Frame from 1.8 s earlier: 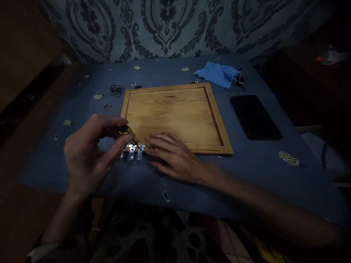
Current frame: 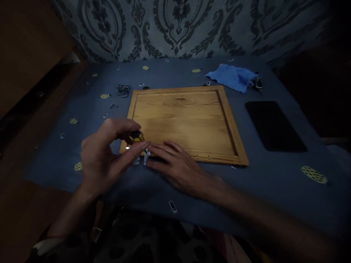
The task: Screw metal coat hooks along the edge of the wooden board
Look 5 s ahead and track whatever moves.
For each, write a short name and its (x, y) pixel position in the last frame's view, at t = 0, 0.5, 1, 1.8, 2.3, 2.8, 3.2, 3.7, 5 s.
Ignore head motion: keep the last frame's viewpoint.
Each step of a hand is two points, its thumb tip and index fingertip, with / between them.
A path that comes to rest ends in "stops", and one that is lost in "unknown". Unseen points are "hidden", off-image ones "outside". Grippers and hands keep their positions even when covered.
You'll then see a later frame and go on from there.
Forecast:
yellow and black screwdriver: (138, 137) (146, 136) (147, 136) (153, 134) (140, 133) (136, 136) (132, 137) (128, 136) hidden
left hand: (146, 141)/(144, 127) (142, 151)/(139, 126) (142, 167)/(139, 151) (141, 168)/(137, 149) (140, 167)/(136, 148) stops
right hand: (157, 166)/(145, 163) (139, 146)/(135, 143) (137, 146)/(139, 145) (142, 145)/(137, 136) (132, 141)/(132, 139) (129, 144)/(131, 142) (117, 146)/(126, 146) (110, 149)/(127, 147) (80, 116)/(123, 146)

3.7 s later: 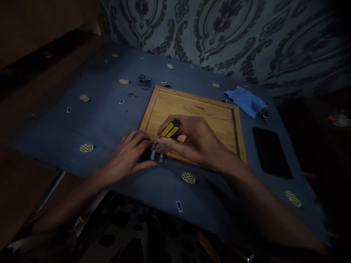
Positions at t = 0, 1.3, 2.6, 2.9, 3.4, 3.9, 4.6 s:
yellow and black screwdriver: (171, 131) hidden (171, 134) (168, 134) (216, 104) (185, 132) (176, 134)
right hand: (152, 140)/(160, 141) (161, 98)/(167, 140) (154, 141)/(153, 141) (150, 142)/(154, 141) (181, 112)/(185, 118) (166, 136)/(166, 136) (159, 139)/(160, 140)

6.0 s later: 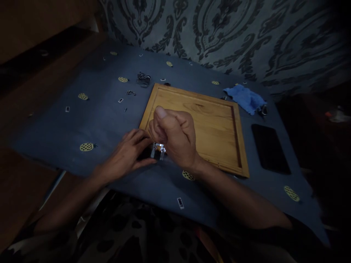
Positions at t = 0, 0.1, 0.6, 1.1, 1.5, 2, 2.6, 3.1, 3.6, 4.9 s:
yellow and black screwdriver: hidden hidden (168, 133) (191, 135) (179, 136) (174, 135) (167, 135) (209, 136) (215, 130) (193, 126)
left hand: (158, 161)/(156, 144) (158, 161)/(156, 144) (158, 161)/(156, 144) (158, 161)/(156, 142) (158, 161)/(157, 142) (158, 161)/(157, 142) (158, 161)/(157, 142) (159, 162)/(156, 141) (189, 135)/(191, 120) (196, 118)/(195, 106)
right hand: (154, 100)/(167, 136) (151, 102)/(168, 137) (171, 87)/(187, 134) (240, 69)/(210, 136) (218, 75)/(193, 139) (194, 85)/(182, 137) (155, 101)/(174, 138) unknown

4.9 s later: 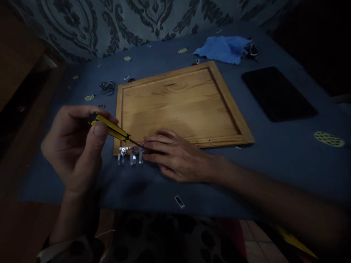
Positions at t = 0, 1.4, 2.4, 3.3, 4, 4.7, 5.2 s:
yellow and black screwdriver: (112, 129) (113, 132) (118, 136) (123, 139) (126, 141) (129, 143) (120, 142)
left hand: (105, 122)/(102, 108) (106, 125)/(103, 110) (121, 143)/(106, 119) (123, 131)/(123, 122) (139, 106)/(139, 127) (126, 90)/(138, 116) (84, 68)/(122, 108)

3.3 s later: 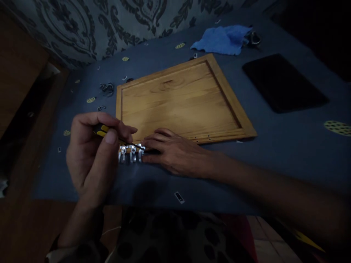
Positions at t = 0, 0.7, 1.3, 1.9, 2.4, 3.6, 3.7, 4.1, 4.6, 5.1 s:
yellow and black screwdriver: (114, 137) (116, 138) (117, 140) (111, 139) (111, 136) (104, 140) (104, 140) (105, 142) (111, 148) (117, 143)
left hand: (115, 129)/(112, 121) (123, 105)/(127, 124) (109, 90)/(126, 114) (71, 74)/(112, 108) (96, 84)/(126, 117) (45, 73)/(105, 118) (38, 70)/(105, 119) (70, 82)/(108, 120) (89, 98)/(117, 129) (108, 100)/(120, 128)

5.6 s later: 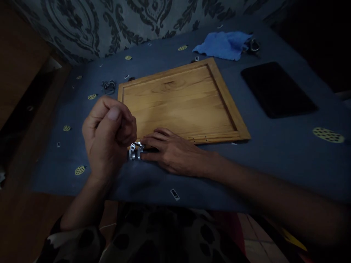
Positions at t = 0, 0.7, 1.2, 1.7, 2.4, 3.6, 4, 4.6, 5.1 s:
yellow and black screwdriver: hidden hidden hidden (123, 133) (121, 138) (111, 138) (112, 143) (122, 137) (120, 131)
left hand: (126, 99)/(129, 121) (126, 102)/(140, 130) (107, 79)/(133, 117) (123, 80)/(137, 119) (102, 74)/(123, 121) (70, 74)/(108, 116) (79, 82)/(111, 123) (114, 83)/(123, 123) (117, 77)/(135, 132)

